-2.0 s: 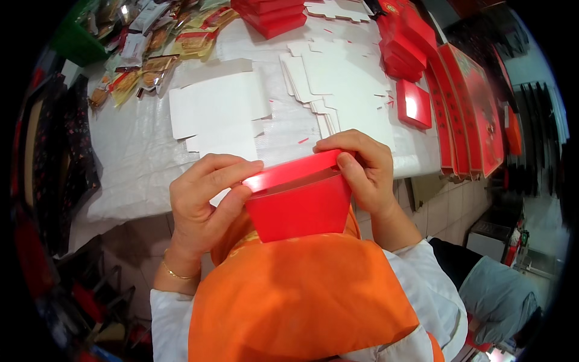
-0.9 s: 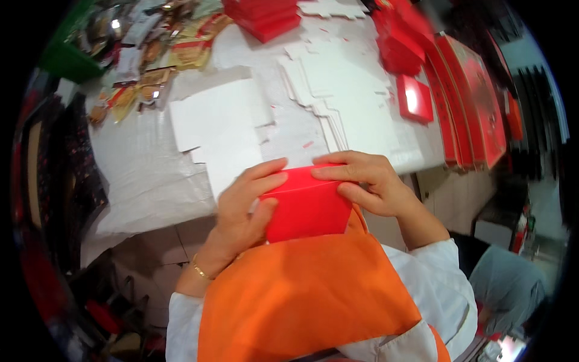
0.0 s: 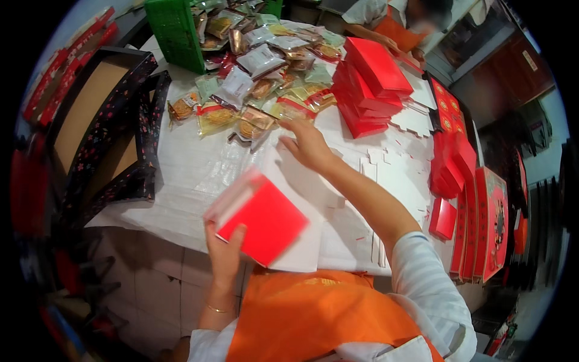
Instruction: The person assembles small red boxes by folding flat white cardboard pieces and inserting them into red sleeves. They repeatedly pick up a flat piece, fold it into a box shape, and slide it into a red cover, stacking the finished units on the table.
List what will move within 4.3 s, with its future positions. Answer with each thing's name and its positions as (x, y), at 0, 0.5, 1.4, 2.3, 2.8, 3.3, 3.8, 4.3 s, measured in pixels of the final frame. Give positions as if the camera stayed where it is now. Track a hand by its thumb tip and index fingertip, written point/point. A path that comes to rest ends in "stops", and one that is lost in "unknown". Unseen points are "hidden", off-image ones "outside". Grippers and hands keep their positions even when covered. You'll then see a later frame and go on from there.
red cardboard box: (261, 219) (296, 246) (300, 253) (330, 280) (346, 276) (354, 282) (365, 288) (367, 293)
clear-wrapped brown pastry: (253, 125) (246, 147) (238, 158) (324, 261) (355, 261) (351, 272) hidden hidden
left hand: (239, 225)/(220, 208) (282, 244)/(265, 223) (277, 255)/(272, 246) (313, 273)/(306, 249) (313, 279)/(317, 260) (328, 269)/(326, 260) (341, 274)/(334, 251) (344, 274)/(352, 267)
right hand: (282, 138)/(282, 121) (246, 144)/(252, 130) (237, 167)/(241, 147) (339, 265)/(337, 259) (387, 255)/(369, 245) (392, 266)/(378, 267) (397, 272)/(387, 262) (395, 281)/(387, 271)

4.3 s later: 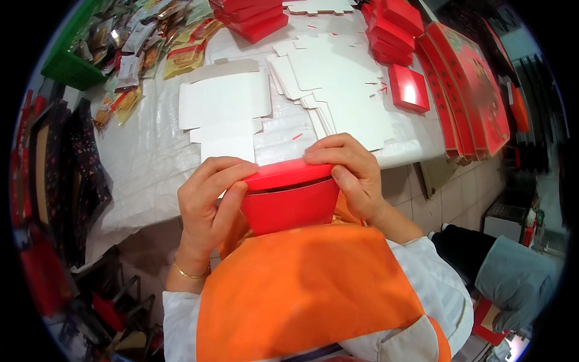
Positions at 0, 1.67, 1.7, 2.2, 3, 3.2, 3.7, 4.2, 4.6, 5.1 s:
red cardboard box: (289, 197) (358, 142) (353, 145) (327, 175) (302, 197) (304, 198) (310, 196) (315, 193) (313, 192) (309, 195)
left hand: (239, 181)/(250, 168) (321, 114)/(331, 100) (318, 117)/(329, 109) (306, 183)/(302, 131) (291, 211)/(282, 149) (287, 208)/(280, 153) (283, 194)/(287, 154) (291, 192)/(286, 142) (269, 193)/(268, 177) (268, 188)/(270, 185)
right hand: (335, 170)/(311, 160) (367, 146)/(373, 109) (357, 155)/(363, 117) (355, 163)/(338, 148) (345, 172)/(302, 158) (341, 172)/(300, 163) (347, 181)/(309, 169) (347, 180)/(311, 169) (347, 183)/(311, 173) (346, 187)/(309, 177)

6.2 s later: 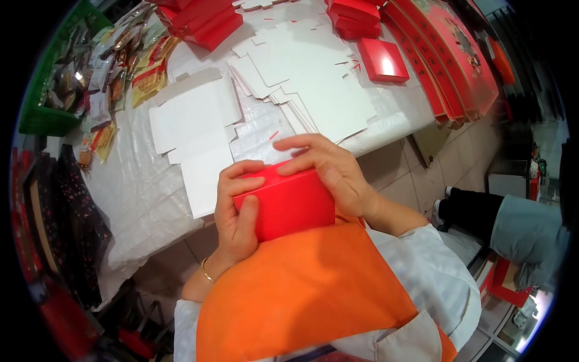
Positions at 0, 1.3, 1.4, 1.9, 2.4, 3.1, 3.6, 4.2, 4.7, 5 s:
red cardboard box: (288, 203) (381, 49) (380, 48) (388, 53) stops
red and white foldable cardboard box: (198, 131) (198, 131) (198, 131) (197, 145) (196, 145) (190, 146) (194, 154) (194, 156) (230, 165) (234, 176)
left hand: (253, 197)/(259, 181) (214, 183)/(188, 163) (216, 188)/(186, 167) (222, 216)/(198, 186) (218, 210)/(196, 183) (199, 202)/(165, 178) (204, 177)/(198, 165) (214, 178)/(211, 173) (251, 209)/(252, 201) (234, 188)/(221, 168)
right hand: (322, 165)/(290, 178) (376, 73)/(379, 48) (378, 68)/(377, 43) (248, 201)/(217, 174) (241, 203)/(219, 180) (227, 174)/(221, 170) (235, 165)/(225, 154) (236, 167)/(232, 163) (236, 115)/(229, 107) (233, 136)/(232, 132)

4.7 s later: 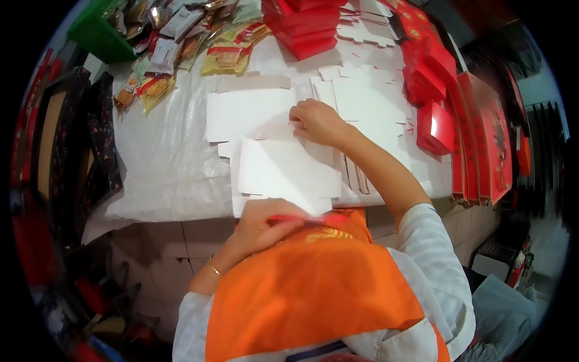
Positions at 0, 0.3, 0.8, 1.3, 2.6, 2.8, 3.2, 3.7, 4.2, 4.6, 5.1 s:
red and white foldable cardboard box: (288, 176) (292, 189) (290, 194) (288, 197) (286, 200) (287, 199) (290, 200) (291, 201) (290, 202) (290, 197) (299, 164)
left hand: (299, 224)/(302, 217) (284, 199)/(278, 176) (283, 196)/(279, 182) (280, 198)/(279, 185) (256, 195)/(271, 188) (255, 196)/(270, 189) (256, 197)/(273, 192) (259, 195)/(275, 194) (259, 197)/(273, 194) (270, 189)/(281, 186) (249, 179)/(226, 153)
right hand: (299, 131)/(296, 120) (299, 151)/(297, 147) (299, 166)/(284, 160) (302, 177)/(299, 172) (299, 182)/(293, 181) (301, 184)/(293, 184) (310, 186)/(295, 189) (313, 189)/(297, 192) (314, 197)/(297, 195) (303, 200)/(283, 184) (326, 154)/(318, 116)

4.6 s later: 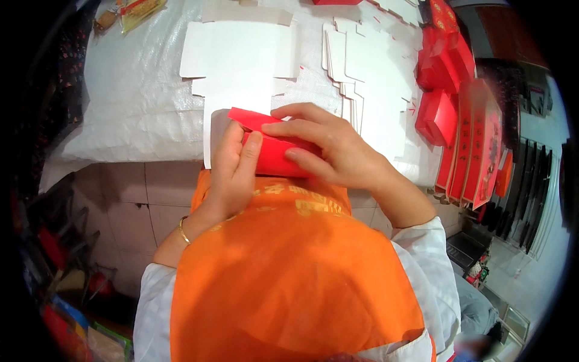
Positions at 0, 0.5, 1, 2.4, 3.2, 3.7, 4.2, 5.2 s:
red and white foldable cardboard box: (276, 147) (296, 110) (315, 93) (320, 173) (315, 182) (320, 180) (314, 169) (182, 71)
left hand: (254, 132)/(267, 131) (230, 116)/(208, 78) (273, 85)/(246, 33) (285, 123)/(295, 107) (287, 123)/(300, 124) (287, 139)/(307, 126) (270, 147)/(288, 132) (166, 103)/(159, 85)
right hand: (293, 153)/(272, 129) (332, 105)/(332, 60) (355, 99)/(378, 55) (369, 129)/(360, 110) (364, 141)/(348, 130) (368, 152)/(345, 141) (342, 160)/(345, 126) (260, 81)/(255, 80)

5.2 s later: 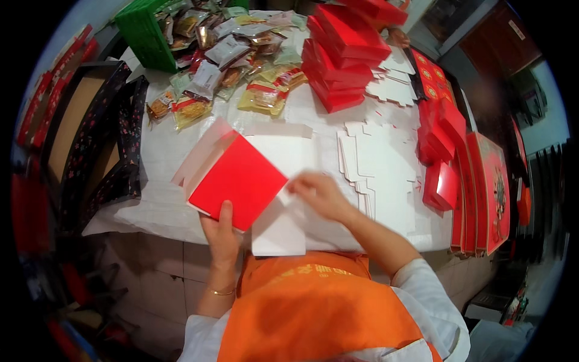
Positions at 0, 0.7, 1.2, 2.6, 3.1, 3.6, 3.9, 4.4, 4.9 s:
red and white foldable cardboard box: (235, 179) (247, 191) (271, 198) (337, 249) (336, 255) (340, 247) (339, 248) (339, 254) (339, 258)
yellow-wrapped pastry: (263, 97) (260, 110) hidden (363, 206) (333, 234) (334, 223) (335, 229) (339, 240) (337, 244)
flat white cardboard blank: (282, 176) (282, 176) (309, 160) (318, 182) stops
left hand: (225, 203)/(216, 187) (238, 208)/(228, 192) (259, 210)/(228, 182) (318, 258)/(302, 210) (319, 264)/(305, 222) (319, 251)/(312, 219) (319, 241)/(313, 216) (302, 240)/(312, 238) (295, 258)/(314, 238)
right hand: (293, 189)/(289, 187) (270, 116)/(264, 93) (303, 130)/(306, 125) (376, 189)/(374, 192) (350, 233)/(346, 225) (359, 239)/(370, 210) (356, 239)/(363, 219) (384, 243)/(365, 239) (386, 237)/(362, 236)

